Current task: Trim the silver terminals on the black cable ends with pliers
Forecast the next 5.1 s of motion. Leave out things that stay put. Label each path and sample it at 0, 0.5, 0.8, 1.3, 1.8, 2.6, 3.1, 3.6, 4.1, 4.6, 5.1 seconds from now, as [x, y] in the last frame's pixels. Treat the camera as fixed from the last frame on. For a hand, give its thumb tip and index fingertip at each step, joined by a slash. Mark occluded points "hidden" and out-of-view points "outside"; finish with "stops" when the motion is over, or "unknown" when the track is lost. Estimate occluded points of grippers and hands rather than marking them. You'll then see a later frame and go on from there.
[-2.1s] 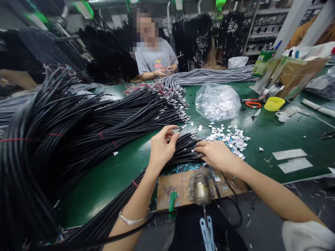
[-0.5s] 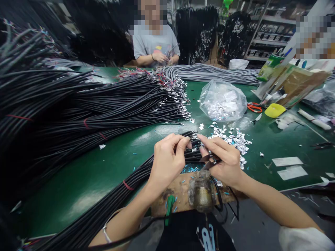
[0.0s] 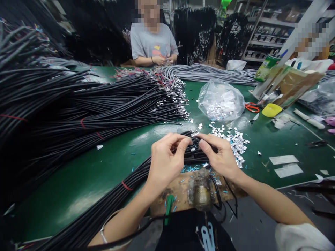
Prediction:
small dark cutting pliers: [214, 149] [214, 149] [220, 146] [214, 157] [206, 169] [230, 133] [216, 142] [218, 135] [221, 137] [209, 165] [220, 143]
black cable with silver terminals: [187, 142] [186, 143] [189, 145] [193, 148] [194, 155] [189, 141] [194, 145] [195, 149] [191, 145] [192, 147] [195, 143]
left hand: [188, 139]/[191, 144] [189, 139]/[190, 149] [191, 141]/[191, 153] [194, 147]/[194, 153] [195, 154]/[192, 162] [191, 141]/[191, 144] [196, 147]/[193, 151] [200, 153]/[190, 156] [189, 146]/[190, 153] [194, 148]/[192, 150] [196, 147]/[192, 152]
right hand: [199, 142]/[192, 136] [199, 143]/[192, 138] [202, 147]/[201, 135] [211, 149]/[201, 146] [210, 159]/[208, 163] [212, 133]/[214, 142] [201, 142]/[201, 144] [202, 143]/[198, 145] [201, 145]/[200, 144] [203, 153]/[197, 150] [204, 140]/[202, 141]

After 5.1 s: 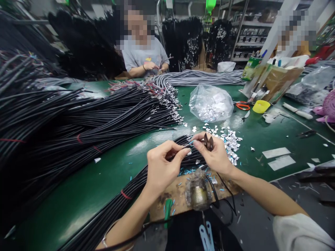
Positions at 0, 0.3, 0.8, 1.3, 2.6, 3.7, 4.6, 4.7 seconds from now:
small dark cutting pliers: [209, 143] [206, 137] [210, 136] [204, 162] [207, 149] [210, 146] [224, 126] [234, 120]
left hand: [188, 149]/[184, 154] [185, 148]/[184, 152] [182, 150]/[185, 154] [184, 149]/[183, 154] [177, 148]/[179, 153] [181, 146]/[182, 149] [188, 148]/[187, 160] [187, 147]/[186, 154]
right hand: [194, 142]/[192, 143] [192, 143]/[190, 144] [192, 142]/[195, 150] [194, 152]/[188, 149] [192, 146]/[185, 144] [196, 142]/[191, 140] [214, 123]/[213, 127] [222, 116]/[218, 120]

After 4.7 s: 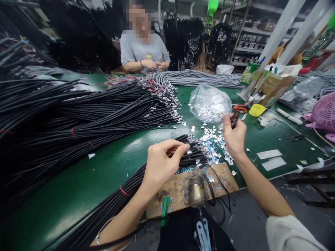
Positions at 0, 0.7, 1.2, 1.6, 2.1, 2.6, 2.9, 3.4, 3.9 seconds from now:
small dark cutting pliers: [234, 120] [210, 144] [210, 144] [210, 145] [212, 144] [212, 141] [206, 136] [206, 138] [207, 140]
left hand: [188, 145]/[187, 152] [184, 143]/[184, 146] [185, 144]/[183, 143] [184, 145]/[183, 146] [186, 140]/[184, 158] [188, 147]/[186, 150] [191, 147]/[190, 156] [191, 148]/[189, 157] [189, 143]/[185, 160]
right hand: [222, 116]/[218, 120] [196, 140]/[187, 138] [196, 140]/[188, 139] [196, 140]/[188, 140] [198, 139]/[191, 139] [193, 144]/[195, 144] [191, 146]/[195, 147] [194, 145]/[198, 147] [201, 137]/[201, 142]

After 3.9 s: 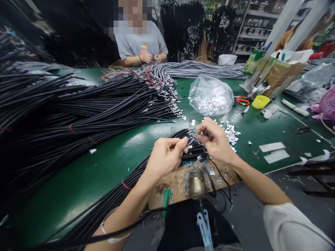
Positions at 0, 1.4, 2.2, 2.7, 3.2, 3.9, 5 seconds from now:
small dark cutting pliers: [207, 134] [203, 142] [214, 140] [207, 138] [214, 140] [216, 135] [212, 143]
left hand: [188, 138]/[185, 154] [190, 142]/[187, 155] [187, 141]/[184, 144] [188, 142]/[185, 145] [187, 141]/[185, 148] [188, 140]/[185, 149] [187, 140]/[186, 145]
right hand: [200, 132]/[201, 136] [206, 132]/[202, 134] [199, 138]/[193, 136] [191, 141]/[190, 143] [197, 139]/[194, 138] [200, 133]/[195, 134] [197, 140]/[194, 139]

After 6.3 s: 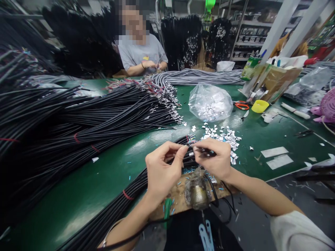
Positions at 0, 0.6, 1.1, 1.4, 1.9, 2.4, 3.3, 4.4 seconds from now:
small dark cutting pliers: [206, 152] [206, 156] [201, 151] [199, 149] [207, 142] [208, 148] [206, 140] [209, 147]
black cable with silver terminals: [186, 146] [178, 143] [171, 136] [175, 135] [183, 142] [182, 144] [189, 152] [189, 149]
left hand: [187, 149]/[186, 153] [179, 141]/[182, 146] [170, 141]/[170, 140] [183, 135]/[184, 132] [184, 144]/[185, 141] [183, 147]/[184, 145] [198, 153]/[187, 160] [187, 152]/[190, 159]
right hand: [194, 154]/[190, 149] [196, 154]/[194, 155] [192, 161]/[187, 153] [196, 150]/[189, 148] [194, 145]/[194, 130] [193, 145]/[187, 142] [194, 143]/[194, 147] [197, 148]/[191, 147]

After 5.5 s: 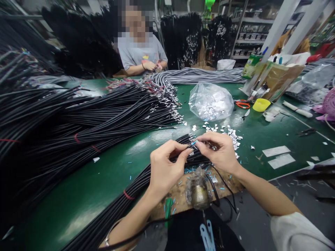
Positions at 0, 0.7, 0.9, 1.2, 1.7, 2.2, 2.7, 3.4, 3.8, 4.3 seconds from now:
small dark cutting pliers: [211, 146] [212, 146] [210, 148] [215, 148] [215, 146] [213, 138] [206, 162] [209, 152] [210, 151] [212, 146]
left hand: [190, 150]/[188, 152] [192, 148]/[188, 150] [190, 148]/[188, 148] [183, 144]/[187, 145] [193, 152]/[195, 149] [184, 150]/[187, 149] [185, 152]/[187, 149] [180, 150]/[183, 151] [182, 149]/[184, 146] [187, 147]/[189, 160]
right hand: [197, 145]/[195, 144] [197, 144]/[195, 145] [197, 146]/[193, 147] [197, 146]/[194, 147] [198, 144]/[199, 147] [198, 137]/[195, 147] [193, 156]/[194, 159] [193, 148]/[185, 146] [196, 146]/[188, 144] [195, 148]/[194, 144]

